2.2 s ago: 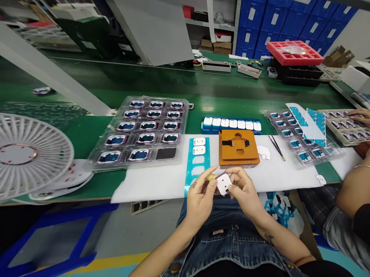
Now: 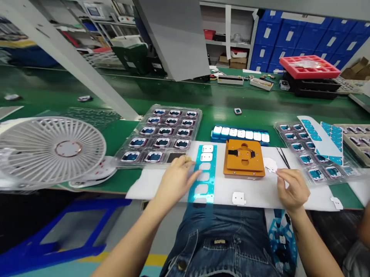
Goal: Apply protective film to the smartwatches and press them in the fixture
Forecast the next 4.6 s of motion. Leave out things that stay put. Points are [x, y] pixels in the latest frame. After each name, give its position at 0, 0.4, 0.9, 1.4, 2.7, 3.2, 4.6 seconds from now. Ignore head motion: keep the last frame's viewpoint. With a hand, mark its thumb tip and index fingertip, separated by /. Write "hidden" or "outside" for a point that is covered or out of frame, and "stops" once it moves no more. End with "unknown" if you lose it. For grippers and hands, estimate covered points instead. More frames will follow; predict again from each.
smartwatch case: [182, 144] [182, 144] [182, 144] [182, 144] [183, 141] [247, 165] [247, 153]
blue film carrier strip: [203, 174] [208, 187] [208, 195] [211, 202] stops
white-backed film piece: [206, 158] [208, 176] [210, 187] [214, 199] [243, 155] [241, 153] hidden
white-backed film piece: [208, 149] [209, 164] [213, 176] [212, 188] [216, 179] stops
left hand: [203, 170]/[200, 165] [205, 186]/[204, 192] [201, 214]/[201, 220] [213, 211]/[216, 214] [191, 150]/[186, 149] [226, 180]/[230, 169] [248, 157]/[254, 148]
right hand: [277, 176]/[273, 174] [211, 205]/[205, 201] [210, 203]/[205, 196] [213, 207]/[210, 204] [251, 165]/[246, 163] [247, 173]/[243, 165] [264, 164]/[264, 147]

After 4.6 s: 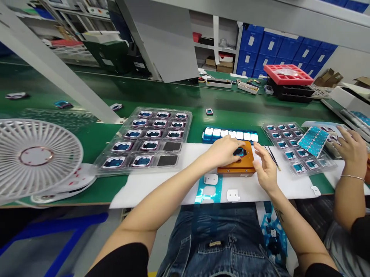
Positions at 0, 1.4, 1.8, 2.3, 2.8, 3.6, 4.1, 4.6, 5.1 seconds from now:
smartwatch case: [239, 152] [235, 179] [232, 190] [241, 118] [226, 121] stops
smartwatch case: [175, 135] [175, 135] [175, 135] [175, 135] [175, 135] [175, 135] [175, 135] [177, 130] [227, 199]
blue film carrier strip: [208, 200] [208, 200] [208, 200] [209, 198] [208, 187] [212, 191] [259, 219] hidden hidden
white-backed film piece: [211, 179] [211, 179] [211, 179] [211, 179] [216, 184] [236, 153] stops
left hand: [240, 156]/[245, 147] [241, 194]/[238, 171] [237, 210]/[239, 185] [208, 186]/[205, 170] [211, 188]/[211, 194] [210, 188]/[214, 188] [181, 149]/[184, 149] [179, 134]/[177, 135] [233, 190]/[231, 170]
right hand: [255, 161]/[254, 146] [261, 164]/[254, 166] [251, 183]/[246, 178] [242, 123]/[242, 119] [207, 195]/[203, 186] [235, 167]/[234, 161] [262, 219]/[264, 221] [260, 221]/[262, 227] [229, 208]/[224, 200]

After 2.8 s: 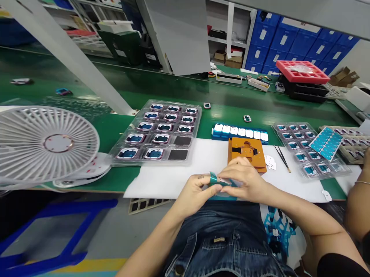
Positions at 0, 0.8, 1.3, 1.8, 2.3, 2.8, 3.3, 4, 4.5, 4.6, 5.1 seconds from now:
smartwatch case: [185, 129] [185, 129] [185, 129] [188, 124] [239, 198] [249, 150] [246, 151] [251, 151] [240, 185] [239, 188] [240, 192]
blue film carrier strip: [220, 185] [223, 188] [267, 219] hidden hidden hidden hidden hidden hidden hidden hidden
white-backed film piece: [227, 182] [246, 151] [247, 151] [247, 151] [247, 151] hidden hidden hidden [236, 184] [235, 187] [237, 191]
left hand: [223, 185]/[222, 191] [221, 185]/[224, 186] [193, 145]/[194, 145] [191, 129]/[188, 130] [246, 189]/[241, 169] [226, 175]/[222, 157] [226, 179]/[221, 161] [250, 156]/[257, 147] [240, 189]/[238, 174] [239, 192]/[236, 176] [245, 206]/[241, 183]
right hand: [219, 193]/[215, 183] [247, 165]/[245, 159] [271, 219]/[271, 221] [266, 221]/[268, 227] [241, 207]/[236, 199] [248, 155]/[244, 136] [241, 173]/[238, 145] [268, 161]/[267, 142] [240, 194]/[241, 182] [239, 197]/[240, 185] [240, 189]/[240, 181]

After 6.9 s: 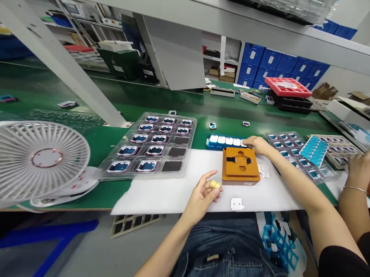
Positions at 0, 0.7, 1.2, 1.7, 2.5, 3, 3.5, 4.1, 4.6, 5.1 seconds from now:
smartwatch case: [147, 165] [147, 165] [147, 165] [147, 165] [147, 165] [147, 166] [229, 195] [242, 160] stops
blue film carrier strip: [229, 149] [210, 164] [202, 187] [198, 184] [206, 185] stops
white-backed film piece: hidden hidden [208, 219] [209, 216] [241, 161] [240, 162] [241, 161] hidden hidden hidden
left hand: [221, 188]/[216, 172] [185, 184]/[207, 186] [205, 215]/[208, 228] [208, 224]/[211, 235] [172, 203]/[177, 198] [162, 172]/[157, 172] [230, 190]/[230, 172] [214, 184]/[209, 165] [217, 189]/[213, 168] [240, 169]/[245, 161]

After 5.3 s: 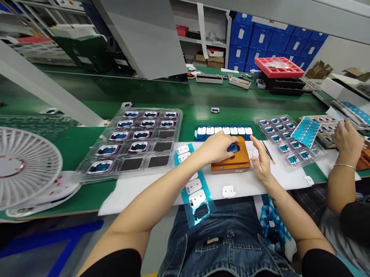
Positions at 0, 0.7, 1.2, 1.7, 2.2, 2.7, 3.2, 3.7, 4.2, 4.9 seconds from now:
smartwatch case: [232, 148] [218, 182] [217, 186] [218, 186] [217, 179] [234, 115] [210, 120] stops
blue film carrier strip: [194, 184] [194, 184] [194, 184] [194, 184] [194, 184] [188, 178] [192, 183] [193, 184] [192, 177] [192, 177]
white-backed film piece: hidden [219, 182] [219, 187] [261, 150] hidden hidden hidden hidden hidden hidden
white-backed film piece: [197, 198] hidden hidden hidden hidden [197, 198] [200, 208] [206, 180] [230, 149] [228, 151]
left hand: [234, 153]/[239, 144] [219, 182]/[220, 172] [225, 197]/[222, 178] [227, 200]/[222, 179] [216, 209]/[217, 180] [194, 214]/[194, 225] [199, 218]/[198, 222] [198, 217]/[200, 221] [170, 218]/[176, 214] [150, 151]/[144, 151]
right hand: [253, 157]/[252, 138] [223, 186]/[228, 183] [222, 187]/[221, 181] [260, 153]/[256, 157] [227, 184]/[223, 184] [236, 115]/[235, 108] [202, 214]/[199, 211] [207, 179]/[206, 184] [231, 146]/[228, 143] [234, 169]/[228, 165]

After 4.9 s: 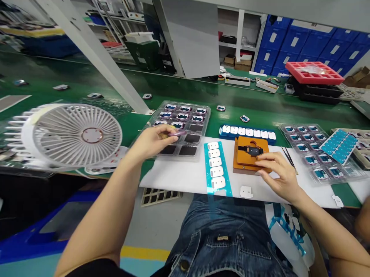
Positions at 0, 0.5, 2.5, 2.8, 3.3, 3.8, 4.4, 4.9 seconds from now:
smartwatch case: [178, 133] [238, 180] hidden [250, 153] [260, 152] [252, 146] [240, 186] [241, 190]
white-backed film piece: [254, 152] [253, 150] hidden hidden hidden hidden [240, 186] [241, 190]
left hand: [185, 140]/[179, 139] [235, 182]/[232, 161] unknown
right hand: [259, 171]/[253, 165] [243, 184]/[239, 178] unknown

